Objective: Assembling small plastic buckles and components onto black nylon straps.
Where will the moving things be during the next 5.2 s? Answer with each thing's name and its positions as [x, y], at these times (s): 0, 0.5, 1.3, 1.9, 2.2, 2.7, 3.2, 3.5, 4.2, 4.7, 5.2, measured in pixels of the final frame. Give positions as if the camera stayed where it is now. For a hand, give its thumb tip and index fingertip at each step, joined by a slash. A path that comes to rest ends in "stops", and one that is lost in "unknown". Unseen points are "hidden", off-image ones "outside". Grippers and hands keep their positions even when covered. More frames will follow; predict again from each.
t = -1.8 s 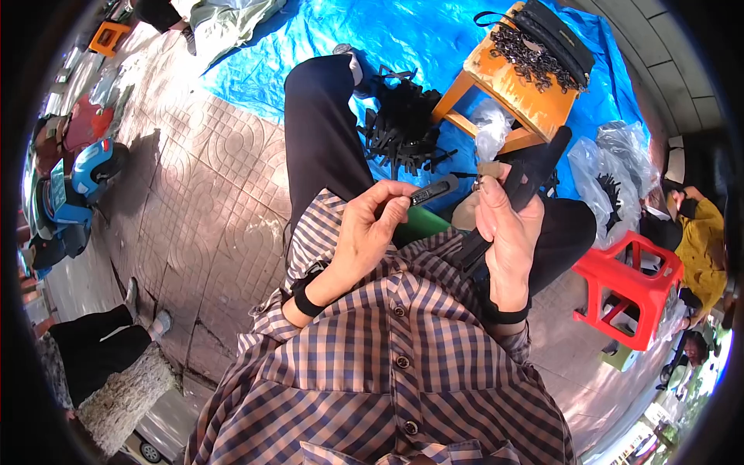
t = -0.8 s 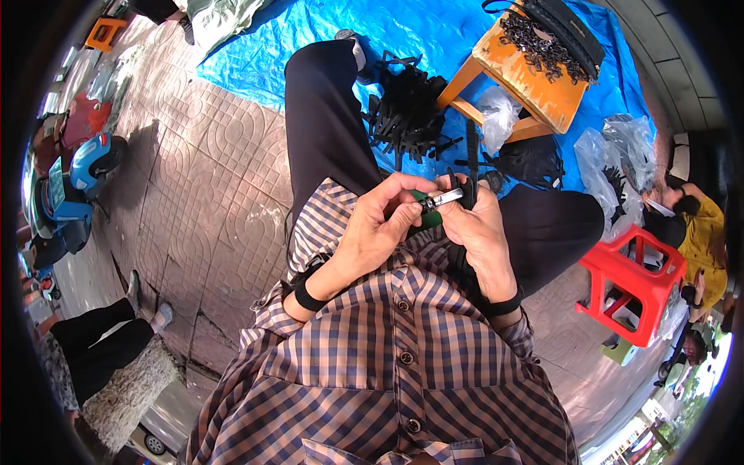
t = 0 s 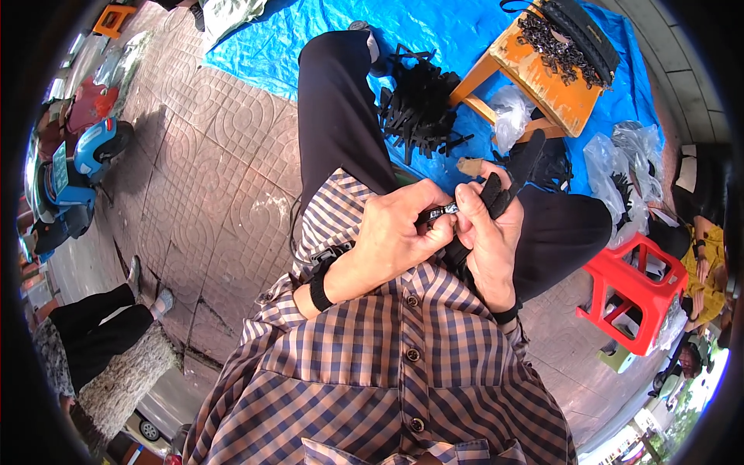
black nylon strap: [437, 213] [433, 214] [443, 207] [447, 205] [446, 200] [441, 197] [440, 199] [450, 195] [444, 197] stops
small dark buckle: [451, 209] [450, 207] [449, 208] [440, 210] [436, 212] [429, 210] [430, 204] [438, 209] [430, 215] [426, 206] [429, 207]
left hand: [449, 215]/[440, 206] [445, 216]/[435, 205] [445, 212]/[437, 197] [438, 209]/[431, 203] [431, 210]/[431, 206] [425, 211]/[420, 204] [426, 203]/[427, 200] [432, 208]/[434, 207] [427, 216]/[425, 214] [418, 210]/[418, 199] [420, 208]/[420, 201]
right hand: [461, 190]/[468, 171] [464, 184]/[477, 163] [462, 182]/[458, 181] [460, 187]/[456, 180] [465, 184]/[460, 179] [458, 184]/[456, 177] [446, 191]/[452, 194] [466, 180]/[466, 176] [456, 181]/[460, 177] [448, 181]/[454, 181] [446, 189]/[453, 191]

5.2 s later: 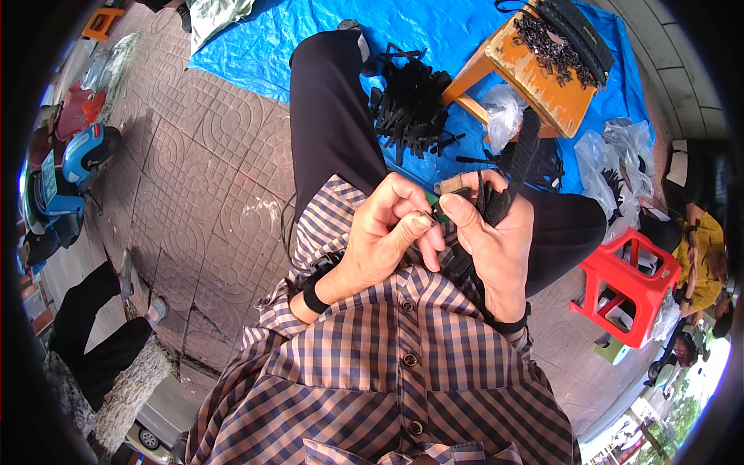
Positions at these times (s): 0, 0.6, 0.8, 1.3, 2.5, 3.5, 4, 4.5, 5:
black nylon strap: [441, 207] [441, 202] [439, 201] [437, 204] [442, 208] [431, 200] [428, 199] [428, 204] [425, 195]
small dark buckle: [431, 216] [432, 210] [429, 208] [427, 211] [432, 212] [421, 207] [417, 203] [422, 209] [416, 204]
bundle of black nylon straps: [493, 206] [493, 204] [494, 200] [493, 207] [483, 205] [484, 204] [477, 214] [472, 205] [478, 196]
left hand: [423, 217]/[422, 210] [427, 213]/[425, 205] [424, 211]/[422, 203] [422, 213]/[422, 206] [429, 213]/[427, 207] [414, 207]/[416, 203] stops
right hand: [449, 198]/[455, 199] [449, 199]/[452, 191] [453, 193]/[455, 187] [450, 197]/[455, 193] [442, 197]/[445, 189] [443, 193]/[443, 190] [435, 198]/[443, 198] [433, 193]/[440, 184] [442, 188]/[439, 180]

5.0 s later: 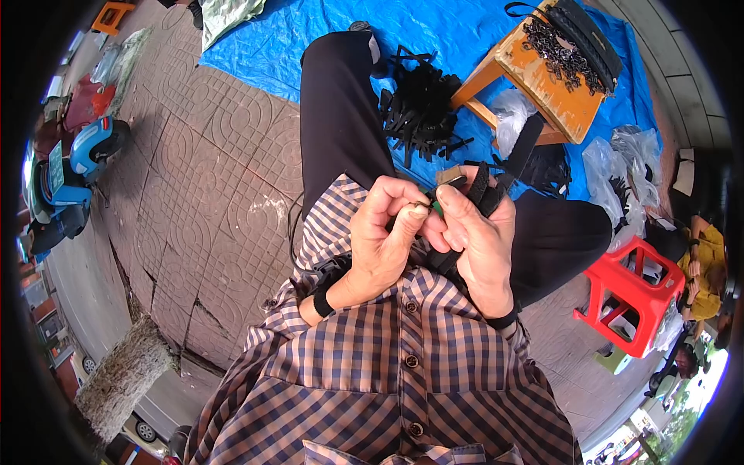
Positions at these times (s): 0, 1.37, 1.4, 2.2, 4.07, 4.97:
black nylon strap: [432, 195] [433, 195] [432, 195] [438, 195] [438, 175] [455, 191]
small dark buckle: [423, 205] [423, 203] [422, 203] [427, 200] [433, 187] [445, 206]
bundle of black nylon straps: [485, 198] [482, 195] [482, 195] [487, 199] [500, 192] [494, 195]
left hand: [421, 207]/[422, 199] [419, 202]/[419, 196] [418, 202]/[419, 197] [425, 197]/[427, 196] [428, 202]/[433, 194] [437, 211]/[446, 216]
right hand: [450, 189]/[446, 182] [448, 184]/[444, 184] [447, 185]/[443, 185] [449, 188]/[447, 186] [488, 179]/[464, 182] [469, 187]/[456, 176]

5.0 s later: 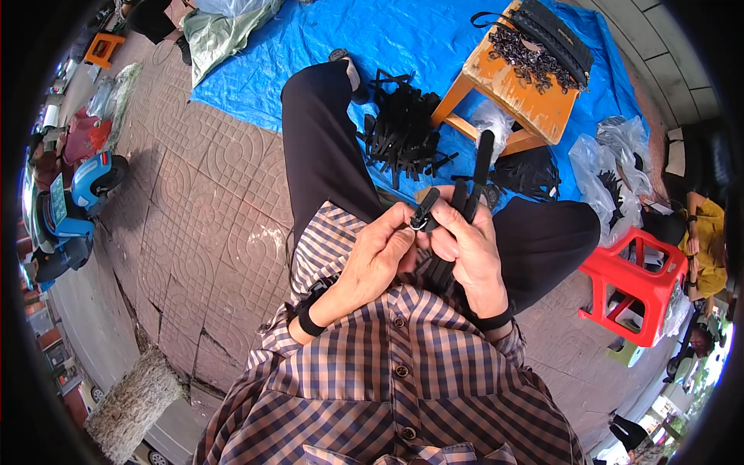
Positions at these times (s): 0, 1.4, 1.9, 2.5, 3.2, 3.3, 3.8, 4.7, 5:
black nylon strap: [427, 207] [417, 196] [419, 202] [413, 207] [419, 210] [419, 209] [411, 207] [422, 220] [427, 224]
bundle of black nylon straps: [464, 206] [485, 210] [469, 221] [460, 212] [463, 213] [462, 211] [458, 214] [470, 208] [460, 212]
left hand: [412, 228]/[422, 232] [410, 221]/[422, 228] [406, 223]/[415, 223] [405, 226]/[412, 222] [428, 237]/[417, 215] [427, 232]/[415, 211] [413, 224]/[412, 218] [405, 219]/[432, 237] [415, 224]/[429, 242]
right hand: [438, 202]/[427, 192] [448, 194]/[452, 182] [427, 221]/[438, 207] [424, 222]/[425, 205] [428, 221]/[430, 202] [428, 219]/[430, 200] [429, 213]/[430, 198] [442, 201]/[437, 194] [431, 202]/[431, 193]

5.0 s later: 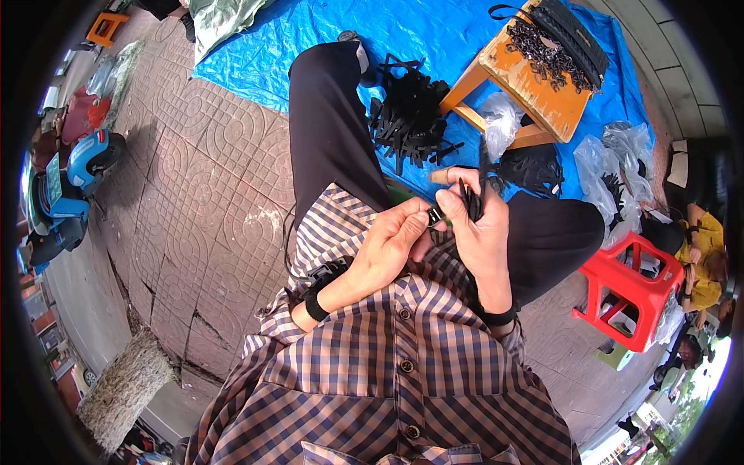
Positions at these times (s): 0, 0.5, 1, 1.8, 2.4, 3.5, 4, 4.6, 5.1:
small dark buckle: [434, 215] [436, 218] [437, 212] [446, 215] [450, 213] [433, 218] hidden hidden hidden
bundle of black nylon straps: [473, 203] [497, 195] [474, 195] [478, 195] [486, 188] [476, 204] [490, 194] [460, 199] [494, 175]
black nylon strap: hidden hidden hidden hidden hidden hidden hidden [440, 210] [385, 189]
left hand: [427, 213]/[438, 232] [431, 225]/[447, 224] [430, 223]/[441, 235] [430, 228]/[443, 236] [433, 234]/[447, 235] [427, 222]/[435, 229] [432, 128]/[422, 110] [427, 218]/[424, 210] [390, 225]/[399, 211]
right hand: [445, 191]/[444, 182] [477, 177]/[466, 174] [444, 183]/[444, 173] [448, 179]/[443, 176] [455, 172]/[449, 167] [434, 186]/[443, 174] [497, 161]/[490, 162] [465, 170]/[455, 165] [493, 142]/[489, 147]

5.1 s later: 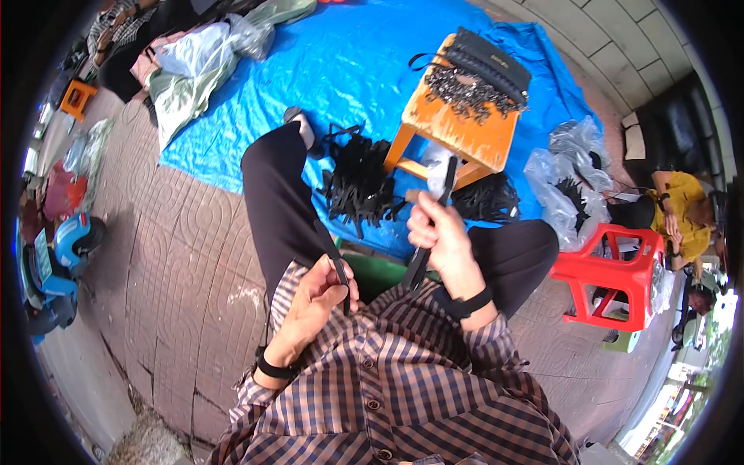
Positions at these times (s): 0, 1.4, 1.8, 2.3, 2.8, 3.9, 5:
bundle of black nylon straps: [432, 224] hidden [403, 255] [451, 253] [448, 244] [426, 251] [424, 262]
black nylon strap: [335, 260] [377, 238] [358, 241] [385, 255] [389, 253] [385, 265] [375, 280]
small dark buckle: hidden hidden [374, 256] [410, 250] [412, 239] [392, 250] [387, 273]
left hand: [346, 290]/[350, 277] [378, 261]/[380, 263] [370, 261]/[368, 267] [370, 266]/[382, 257] [370, 269]/[382, 248] [381, 275]/[379, 260] [391, 281]/[383, 268]
right hand: [426, 194]/[423, 200] [395, 266]/[397, 258] [386, 256]/[388, 254] [422, 246]/[416, 247] [424, 235]/[417, 241] [405, 241]/[398, 246] [394, 260]/[391, 253]

